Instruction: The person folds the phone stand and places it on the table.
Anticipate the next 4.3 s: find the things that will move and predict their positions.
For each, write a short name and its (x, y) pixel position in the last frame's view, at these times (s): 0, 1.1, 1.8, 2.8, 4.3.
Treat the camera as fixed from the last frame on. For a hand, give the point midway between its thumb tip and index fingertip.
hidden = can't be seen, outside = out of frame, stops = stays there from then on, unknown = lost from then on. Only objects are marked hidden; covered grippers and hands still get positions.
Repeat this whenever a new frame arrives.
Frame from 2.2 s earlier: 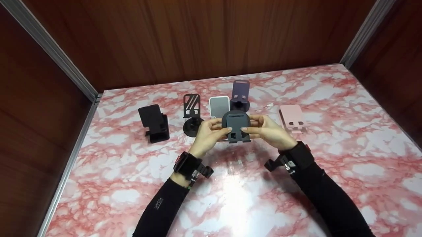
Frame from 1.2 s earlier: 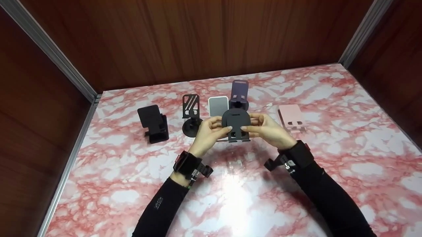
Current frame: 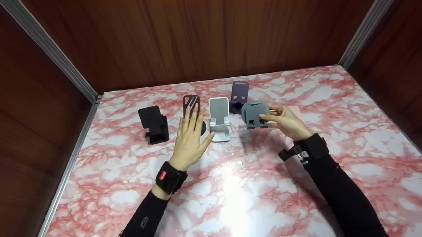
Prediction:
dark gray round-base phone stand: (255, 115) (265, 119) (264, 122) stops
right hand: (263, 110) (273, 109) (274, 117) (271, 112) (254, 92)

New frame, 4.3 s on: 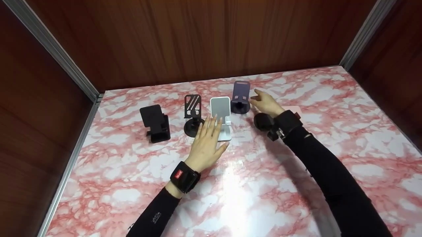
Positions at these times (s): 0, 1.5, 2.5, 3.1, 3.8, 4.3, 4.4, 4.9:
purple phone stand: (241, 97) (243, 96) (245, 112) (239, 126) (235, 123) stops
right hand: (255, 92) (256, 86) (256, 98) (251, 113) (252, 120) (252, 122) stops

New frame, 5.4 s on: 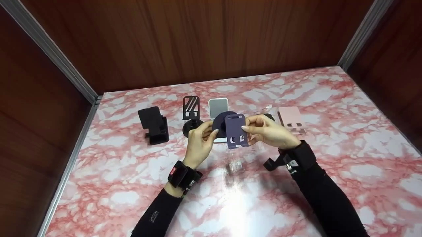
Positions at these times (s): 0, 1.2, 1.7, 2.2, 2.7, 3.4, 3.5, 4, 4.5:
right hand: (247, 129) (245, 131) (247, 118) (241, 121) (240, 123) (240, 124) (241, 125) (241, 125) (239, 128)

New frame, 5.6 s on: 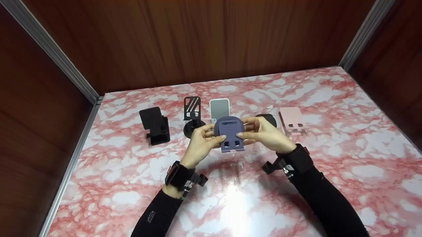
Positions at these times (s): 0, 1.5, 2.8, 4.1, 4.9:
purple phone stand: (230, 134) (234, 134) (309, 109) (317, 119) (318, 121)
left hand: (228, 130) (231, 129) (203, 128) (202, 131) (206, 131)
right hand: (239, 129) (243, 129) (319, 104) (328, 112) (325, 108)

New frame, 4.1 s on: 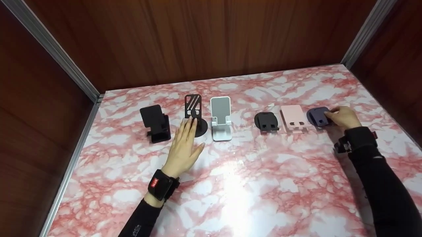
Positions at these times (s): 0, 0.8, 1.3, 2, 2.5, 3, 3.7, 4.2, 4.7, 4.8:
white phone stand with gray pad: (221, 118) (221, 118) (221, 118) (221, 118) (221, 118) (221, 119) (224, 123) (228, 120) (233, 118) (234, 118)
left hand: (203, 130) (207, 129) (209, 125) (216, 113) (217, 108) (217, 109) (220, 114) (224, 110) (228, 108) (228, 108)
right hand: (330, 110) (327, 106) (317, 93) (281, 100) (268, 107) (264, 110) (260, 113) (251, 121) (243, 132) (241, 132)

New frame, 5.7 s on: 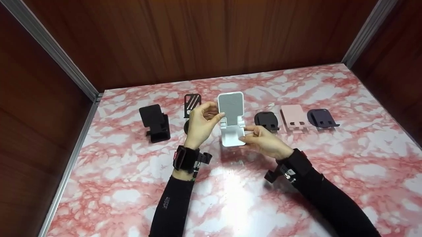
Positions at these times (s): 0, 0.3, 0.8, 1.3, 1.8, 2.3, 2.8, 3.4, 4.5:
white phone stand with gray pad: (231, 119) (231, 121) (231, 122) (238, 122) (239, 121) (240, 120) stops
left hand: (226, 109) (226, 107) (225, 108) (232, 114) (234, 116) (230, 105) (234, 115) (236, 120) (237, 123)
right hand: (241, 133) (239, 134) (239, 134) (248, 122) (250, 124) stops

